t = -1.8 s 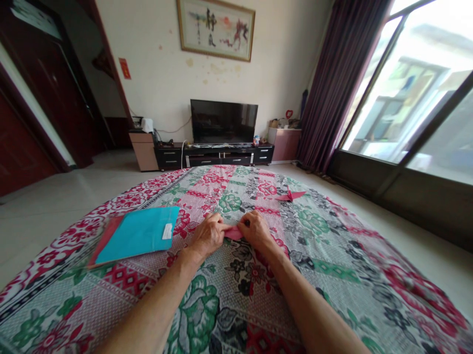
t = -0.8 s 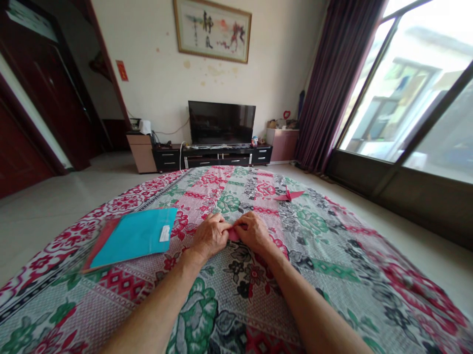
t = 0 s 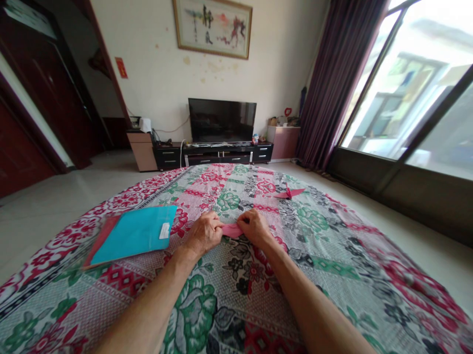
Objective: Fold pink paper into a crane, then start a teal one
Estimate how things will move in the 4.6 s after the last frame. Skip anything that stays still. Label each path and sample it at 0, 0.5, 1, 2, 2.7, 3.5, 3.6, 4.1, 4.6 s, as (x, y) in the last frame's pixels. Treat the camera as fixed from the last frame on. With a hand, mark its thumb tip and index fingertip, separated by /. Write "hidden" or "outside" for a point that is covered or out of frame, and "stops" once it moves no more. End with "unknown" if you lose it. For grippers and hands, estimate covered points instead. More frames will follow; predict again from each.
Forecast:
left hand: (217, 227)/(224, 233) (233, 224)/(234, 228) unknown
right hand: (242, 222)/(238, 223) (248, 213)/(243, 214) (246, 206)/(239, 209) (233, 225)/(233, 210) (238, 227)/(235, 228) (236, 227)/(233, 229) (236, 228)/(234, 230) (232, 228)/(234, 229) (236, 233)/(234, 231)

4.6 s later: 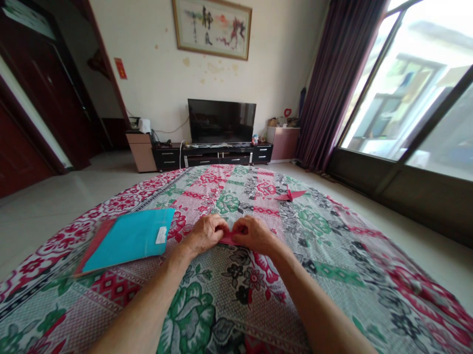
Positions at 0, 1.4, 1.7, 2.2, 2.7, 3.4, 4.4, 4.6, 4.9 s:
left hand: (220, 231)/(229, 234) (222, 233)/(231, 238) (221, 234)/(230, 237) (215, 234)/(224, 235) (210, 233)/(219, 234) (225, 231)/(225, 233) stops

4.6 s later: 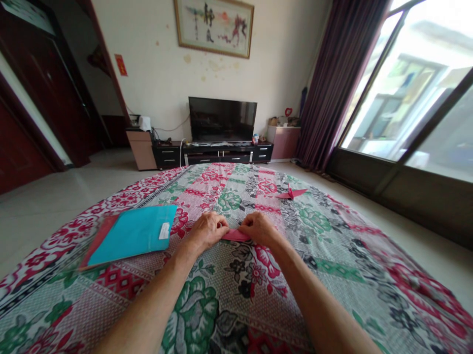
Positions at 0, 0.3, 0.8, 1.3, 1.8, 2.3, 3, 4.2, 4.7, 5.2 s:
pink folded origami paper: (235, 235) (232, 233) (227, 232) (229, 205) (231, 217) (234, 215) (229, 213) (225, 203) stops
left hand: (227, 229)/(227, 231) (227, 228)/(228, 229) (214, 207)/(215, 209) (229, 206)/(230, 212) (228, 207)/(229, 214) (230, 213)/(235, 208) (227, 212)/(231, 210) (226, 211)/(230, 207) (225, 207)/(229, 205) (224, 207)/(227, 206)
right hand: (244, 228)/(242, 232) (233, 231)/(234, 232) (235, 232)/(234, 230) (229, 213)/(233, 213) (232, 211)/(233, 215) (236, 208)/(234, 211) (232, 209)/(231, 207) (228, 214)/(225, 210) (228, 214)/(226, 207) (229, 212)/(228, 204)

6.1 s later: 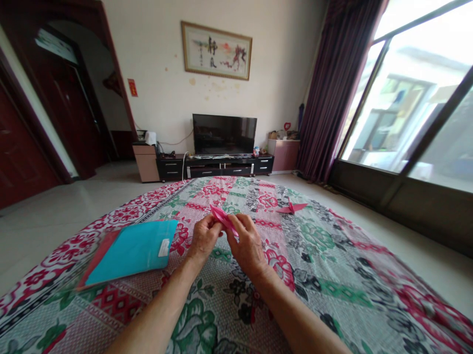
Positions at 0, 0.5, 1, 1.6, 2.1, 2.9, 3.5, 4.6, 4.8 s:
pink folded origami paper: (224, 220) (225, 221) (226, 220) (230, 222) (229, 220) (234, 222) (238, 225) stops
left hand: (224, 222)/(225, 221) (224, 223)/(224, 224) (224, 225)/(227, 227) (229, 222)/(232, 224) (230, 220)/(230, 216) (231, 221)/(231, 219) (235, 224)/(234, 217) (236, 227)/(236, 223) (237, 230)/(237, 225)
right hand: (230, 228)/(225, 216) (229, 229)/(227, 220) (230, 227)/(227, 225) (233, 223)/(232, 220) (229, 227)/(228, 220) (236, 221)/(234, 222) stops

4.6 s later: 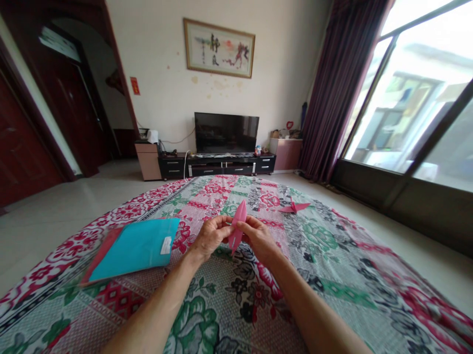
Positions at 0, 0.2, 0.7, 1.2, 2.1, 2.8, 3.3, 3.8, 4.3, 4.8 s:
pink folded origami paper: (238, 225) (240, 224) (236, 227) (233, 231) (231, 247) (234, 242) (239, 240) (234, 234) stops
left hand: (238, 226)/(238, 222) (239, 229)/(239, 224) (236, 226)/(234, 229) (235, 226)/(232, 229) (238, 227)/(235, 235) (238, 230)/(233, 237) (238, 232)/(234, 240) (232, 227)/(228, 235) stops
right hand: (238, 222)/(235, 221) (239, 222)/(239, 222) (237, 223)/(236, 220) (238, 223)/(234, 224) (237, 222)/(237, 228) (244, 217)/(243, 228) (244, 217)/(244, 226) (235, 223)/(234, 223) stops

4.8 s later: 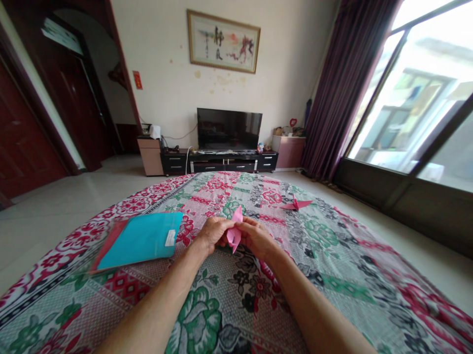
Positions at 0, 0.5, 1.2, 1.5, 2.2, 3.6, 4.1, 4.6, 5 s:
pink folded origami paper: (235, 229) (252, 212) (250, 214) (252, 214) (255, 215) (236, 221) stops
left hand: (236, 221)/(232, 230) (239, 223)/(234, 223) (227, 219)/(231, 218) (228, 218)/(230, 222) (235, 226)/(235, 230) (241, 226)/(234, 233) stops
right hand: (237, 222)/(234, 221) (255, 212)/(256, 210) (252, 213)/(254, 212) (253, 213)/(256, 212) (258, 214)/(259, 211) (240, 217)/(244, 209) (240, 218)/(243, 210) (238, 225)/(238, 222) (245, 221)/(236, 223)

